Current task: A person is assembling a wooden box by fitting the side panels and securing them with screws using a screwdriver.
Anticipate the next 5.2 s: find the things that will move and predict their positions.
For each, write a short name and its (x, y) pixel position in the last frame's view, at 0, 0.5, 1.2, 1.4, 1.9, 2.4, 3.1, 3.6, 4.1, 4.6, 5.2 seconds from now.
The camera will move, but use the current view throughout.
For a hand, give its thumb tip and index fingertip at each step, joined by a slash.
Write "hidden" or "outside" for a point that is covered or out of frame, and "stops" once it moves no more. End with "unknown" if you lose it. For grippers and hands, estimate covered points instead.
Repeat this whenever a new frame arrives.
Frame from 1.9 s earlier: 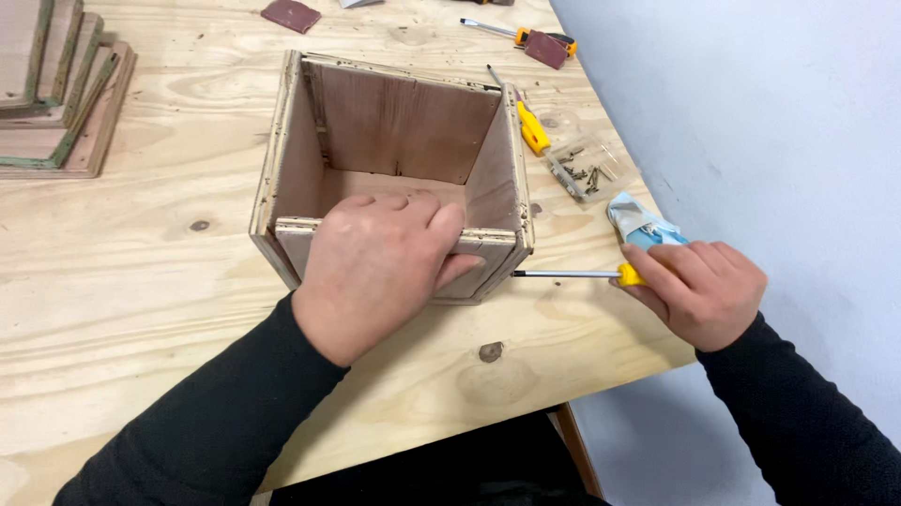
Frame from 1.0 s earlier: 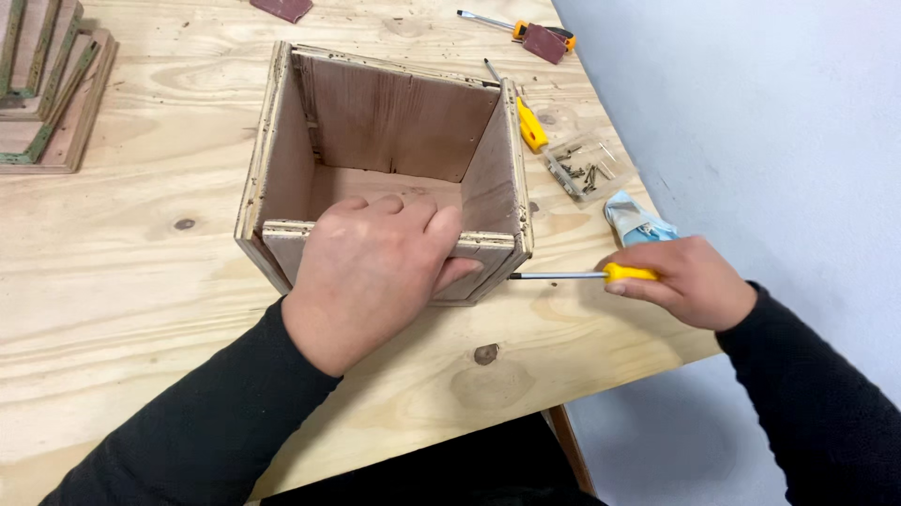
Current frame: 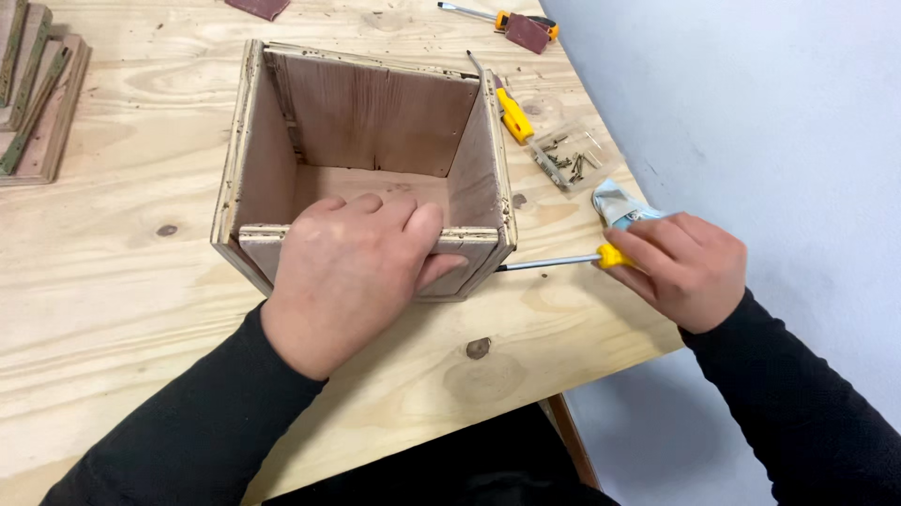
large yellow-handled screwdriver: (591, 257) (584, 266) (579, 268) (588, 257) (574, 278) (581, 259) (618, 275) (643, 262) (642, 261) (626, 250) (628, 250)
right hand: (598, 258)/(611, 235) (597, 282)/(596, 273) (600, 291)/(598, 294) (590, 263)/(608, 232) (583, 281)/(608, 309) (586, 264)/(624, 261) (635, 279)/(636, 289) (655, 280)/(664, 248) (651, 277)/(661, 248) (622, 261)/(641, 237) (624, 263)/(643, 238)

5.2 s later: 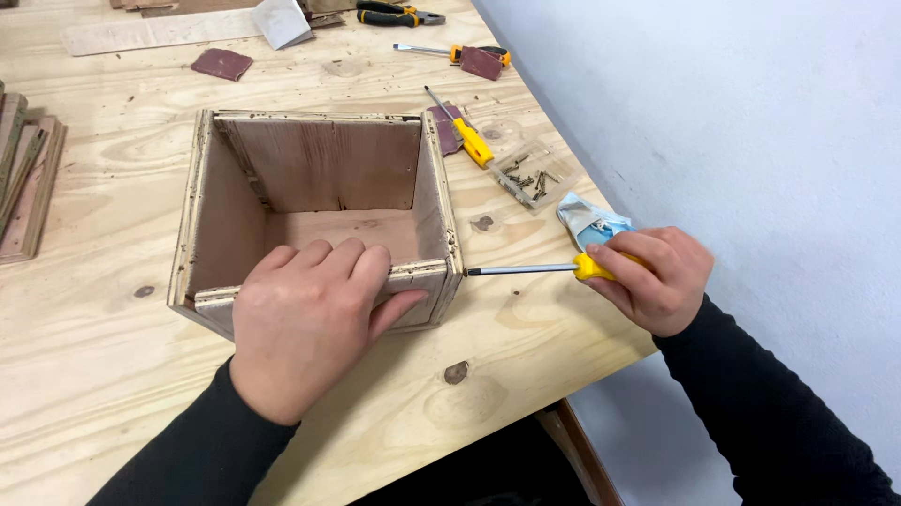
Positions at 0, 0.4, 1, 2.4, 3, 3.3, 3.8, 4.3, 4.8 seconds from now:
large yellow-handled screwdriver: (566, 267) (556, 275) (559, 279) (549, 274) (472, 248) stops
small brass screw: hidden hidden hidden hidden hidden hidden (528, 170) (487, 263) (465, 315)
right hand: (581, 275)/(593, 250) (583, 298)/(577, 268) (569, 262)/(578, 297) (557, 277)/(565, 294) (541, 175)/(546, 180) (514, 183)/(520, 182) (528, 171)/(533, 173) (482, 270)/(493, 259) (463, 324)/(463, 314)

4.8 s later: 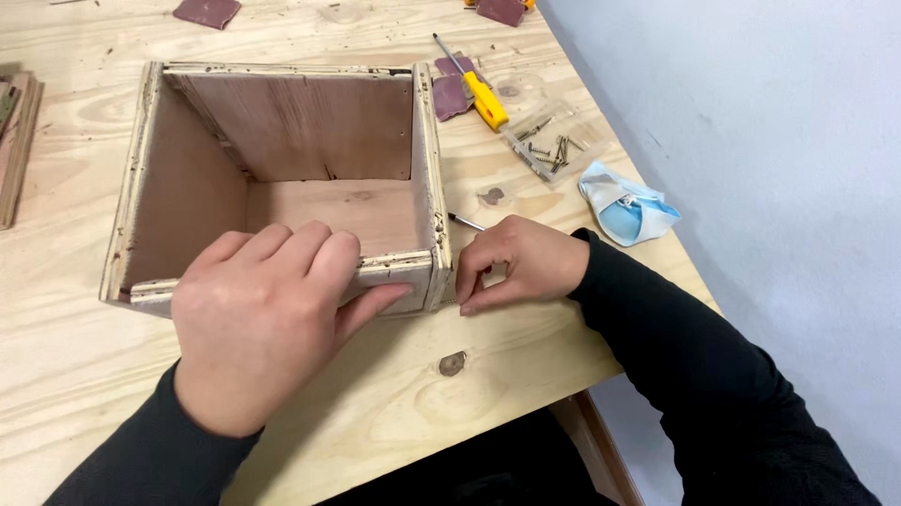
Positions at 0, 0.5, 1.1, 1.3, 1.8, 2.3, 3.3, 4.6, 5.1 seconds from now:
large yellow-handled screwdriver: (476, 228) (476, 228) (476, 228) (476, 228) (476, 228) (535, 260) (561, 318) (547, 304) (544, 308)
small brass screw: (462, 311) (451, 304) (453, 305) (451, 306) (449, 306) (447, 306) (452, 306) (445, 310) (441, 309)
right hand: (464, 313)/(466, 302) (448, 314)/(452, 304) (448, 310)/(451, 295) (449, 314)/(449, 301) (457, 289)/(455, 270) (533, 273)/(546, 254) (564, 324)/(570, 302) (554, 309)/(560, 285) (567, 318)/(573, 290)

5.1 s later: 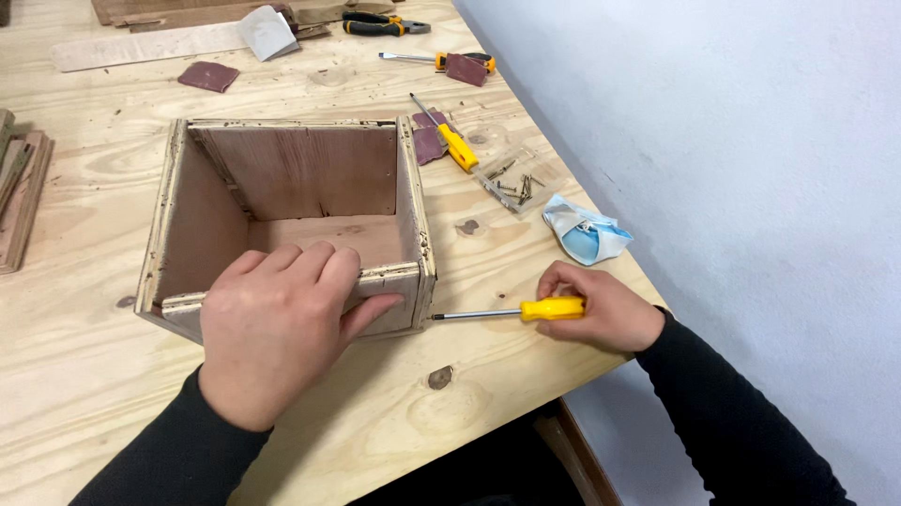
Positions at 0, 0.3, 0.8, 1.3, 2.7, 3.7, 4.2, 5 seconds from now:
right hand: (539, 328)/(543, 304) (529, 307)/(528, 296) (548, 310)/(546, 280) (566, 306)/(564, 284) (561, 304)/(550, 292) (539, 289)/(528, 293) (528, 324)/(528, 296) (524, 312)/(533, 337)

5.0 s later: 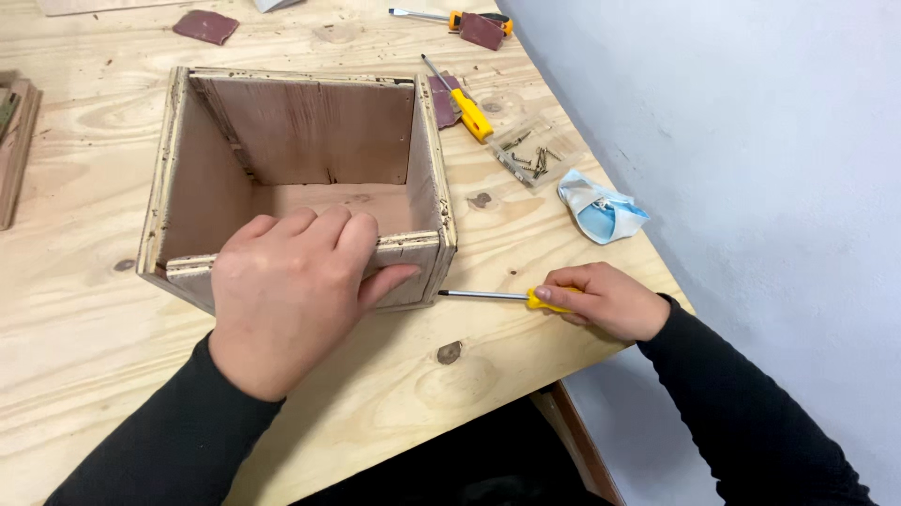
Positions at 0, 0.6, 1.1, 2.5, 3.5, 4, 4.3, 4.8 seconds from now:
large yellow-handled screwdriver: (524, 297) (520, 293) (521, 293) (549, 275) (546, 276) (540, 276) stops
right hand: (538, 291)/(544, 316) (533, 290)/(539, 317) (530, 295)/(534, 300) (568, 286)/(572, 260) (544, 288)/(568, 260) (556, 280)/(553, 311) (548, 278)/(565, 244) (552, 269)/(561, 305)

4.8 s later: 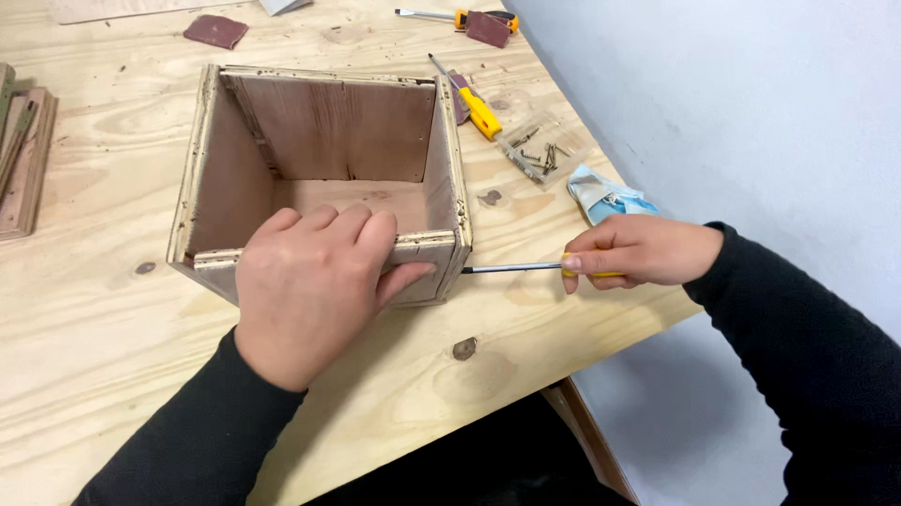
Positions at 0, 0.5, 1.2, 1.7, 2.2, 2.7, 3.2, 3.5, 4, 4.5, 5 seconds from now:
open plywood box: (325, 186) (323, 188) (307, 224) (302, 236) stops
large yellow-handled screwdriver: (552, 266) (544, 258) (538, 259) stops
left hand: (438, 260)/(366, 258) (435, 262)/(363, 261) (421, 286)/(369, 301) (333, 319)/(260, 333) (331, 320)/(293, 305) (342, 318)/(300, 303) (344, 317)/(303, 303) (350, 290)/(273, 317) (285, 307)/(305, 324) (286, 310)/(293, 324) (284, 314)/(287, 320)
right hand: (565, 265)/(574, 301) (557, 279)/(558, 260) (548, 279)/(552, 262) stops

